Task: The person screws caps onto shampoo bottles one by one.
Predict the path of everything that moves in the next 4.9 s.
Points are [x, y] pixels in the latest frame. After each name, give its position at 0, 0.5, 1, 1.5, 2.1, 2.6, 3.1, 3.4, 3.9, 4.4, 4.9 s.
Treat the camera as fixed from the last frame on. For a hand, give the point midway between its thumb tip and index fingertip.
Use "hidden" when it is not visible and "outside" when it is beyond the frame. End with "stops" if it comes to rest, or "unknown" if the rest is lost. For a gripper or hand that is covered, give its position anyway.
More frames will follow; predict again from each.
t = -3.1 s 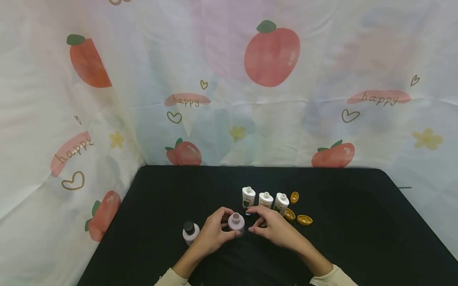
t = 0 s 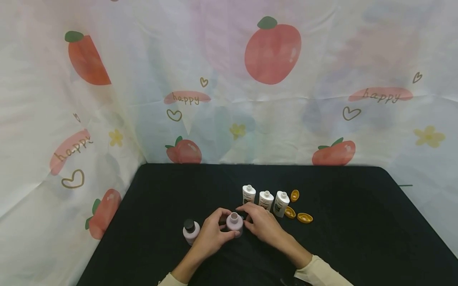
pale pink shampoo bottle: [235, 223] [234, 224] [234, 223] [234, 210] [237, 193] [235, 183] [235, 180] [237, 178] [241, 180] [247, 184] [249, 186]
black screw cap: [243, 215] [246, 218] [250, 213] [255, 203] [262, 184] [262, 179] [262, 173] [264, 169] [262, 165] [261, 165] [258, 162]
left hand: [244, 222] [244, 224] [245, 224] [244, 211] [246, 192] [244, 184] [244, 179] [246, 178] [250, 181] [256, 184] [258, 186]
right hand: [249, 215] [251, 217] [255, 213] [260, 202] [267, 185] [269, 180] [270, 174] [271, 170] [272, 167] [269, 165] [267, 163]

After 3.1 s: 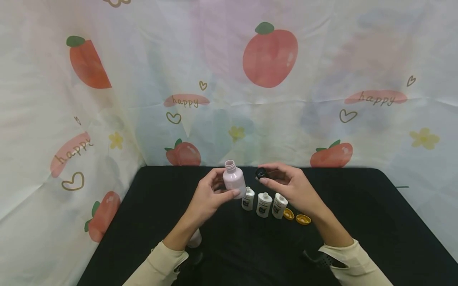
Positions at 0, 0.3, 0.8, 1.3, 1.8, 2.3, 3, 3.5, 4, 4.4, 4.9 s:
pale pink shampoo bottle: [234, 181] [236, 179] [240, 181] [246, 185] stops
black screw cap: [260, 174] [262, 170] [261, 166] [259, 166] [257, 164] [254, 164] [251, 167] stops
left hand: [243, 181] [244, 179] [249, 182] [255, 185] stops
right hand: [268, 175] [270, 171] [270, 169] [267, 166] [265, 164] [264, 163] [260, 167] stops

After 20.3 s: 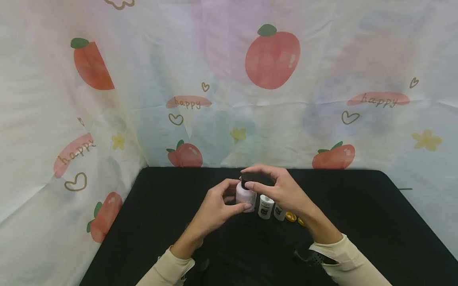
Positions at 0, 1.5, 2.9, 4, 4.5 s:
pale pink shampoo bottle: [245, 196] [237, 209] [222, 220] [216, 224] [215, 228]
black screw cap: [247, 180] [239, 199] [222, 212] [216, 216] [214, 220]
left hand: [255, 193] [249, 205] [232, 218] [226, 223] [224, 225]
right hand: [253, 178] [246, 199] [229, 211] [223, 215] [221, 219]

